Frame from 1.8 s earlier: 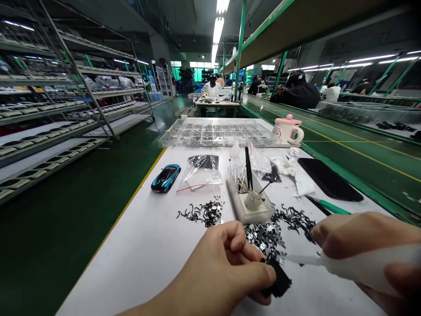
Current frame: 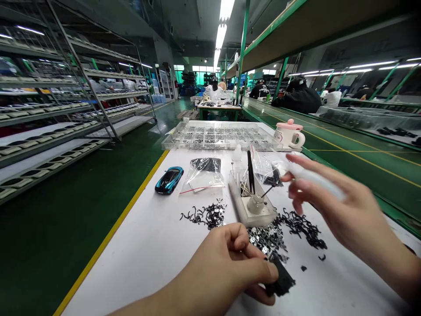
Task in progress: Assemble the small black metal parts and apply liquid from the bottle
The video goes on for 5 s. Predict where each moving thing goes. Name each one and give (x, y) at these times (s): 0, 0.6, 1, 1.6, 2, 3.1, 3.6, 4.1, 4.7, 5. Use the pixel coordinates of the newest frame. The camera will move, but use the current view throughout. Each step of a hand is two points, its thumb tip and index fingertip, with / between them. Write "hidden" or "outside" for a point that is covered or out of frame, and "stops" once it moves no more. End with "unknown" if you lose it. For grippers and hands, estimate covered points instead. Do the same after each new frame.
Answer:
black model part assembly: (280, 276) (278, 282) (280, 281) (280, 280) (279, 279) (266, 247) (268, 252) (273, 251) (273, 253) (272, 248)
white squeeze bottle with nozzle: (316, 182) (348, 193) (339, 196) (336, 196) (332, 196) (304, 182) (281, 188) stops
thin metal applicator rod with black end: (267, 191) (304, 216) (301, 220) (299, 221) (296, 222) (267, 192) stops
left hand: (280, 273)/(241, 248) (279, 279)/(241, 248) (281, 282)/(241, 249) (280, 282)/(241, 249) (279, 280)/(239, 250) (269, 249)/(236, 244) (267, 259)/(242, 280) unknown
right hand: (300, 183)/(288, 164) (322, 179)/(335, 198) (311, 187)/(323, 200) (306, 187)/(318, 200) (300, 188)/(317, 206) (282, 180)/(276, 173) (269, 188)/(269, 184) (291, 268)/(283, 247) (288, 263)/(271, 249) (291, 257)/(272, 246)

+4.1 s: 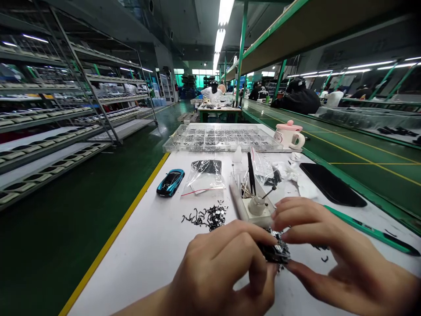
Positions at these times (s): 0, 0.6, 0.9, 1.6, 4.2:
black model part assembly: (274, 252) (275, 254) (274, 249) (257, 238) (273, 261)
white squeeze bottle with nozzle: (279, 192) (279, 192) (279, 192) (279, 192) (362, 270)
right hand: (293, 269)/(284, 247) (290, 264)/(273, 250) (292, 258)/(274, 247) (286, 190)/(298, 176) (345, 275)/(333, 272)

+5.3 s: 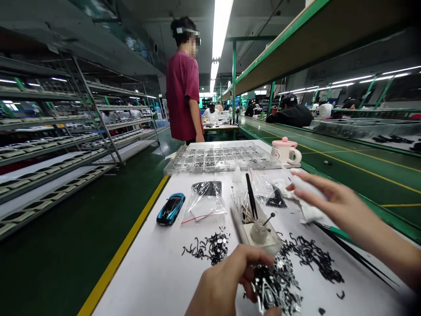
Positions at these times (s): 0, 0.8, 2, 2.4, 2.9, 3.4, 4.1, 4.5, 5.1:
black model part assembly: (268, 290) (250, 261) (249, 256) (251, 258) (256, 261) (249, 250) (245, 251) (248, 254) (245, 244)
white squeeze bottle with nozzle: (308, 189) (285, 214) stops
thin metal applicator rod with black end: (268, 220) (268, 220) (268, 220) (268, 220) (320, 210) (280, 314) (309, 216) (287, 217) (271, 224)
left hand: outside/(272, 269) (256, 277)/(253, 248) (264, 270)/(253, 243) (265, 270)/(254, 243) (267, 269)/(257, 248) (260, 259)/(250, 242) (259, 263)/(250, 239) (261, 268)/(253, 236) (255, 252)/(245, 226)
right hand: (290, 195)/(283, 184) (286, 199)/(291, 188) outside (278, 233)/(280, 227) (320, 200)/(333, 212) (271, 270)/(288, 294) (322, 208)/(330, 213) (298, 213)/(298, 218) outside

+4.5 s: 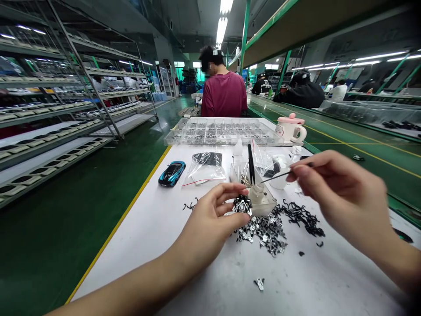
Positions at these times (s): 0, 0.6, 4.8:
black model part assembly: (242, 205) (240, 197) hidden
thin metal applicator rod with black end: (284, 174) (268, 180) (268, 180)
left hand: (253, 215)/(248, 192) (249, 203)/(241, 184) unknown
right hand: (296, 169)/(294, 175) (279, 276)/(265, 285) unknown

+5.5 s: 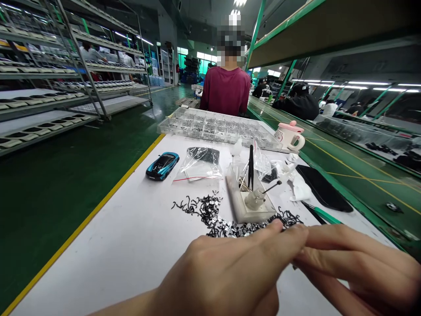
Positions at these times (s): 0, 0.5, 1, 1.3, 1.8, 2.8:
black model part assembly: (289, 230) (281, 248) (285, 260) (290, 276) (282, 263) (275, 236)
left hand: (252, 265)/(300, 239) (263, 256)/(288, 224) (257, 280)/(293, 264) (260, 285)/(266, 293) (282, 288)/(258, 262) (281, 252)/(248, 235)

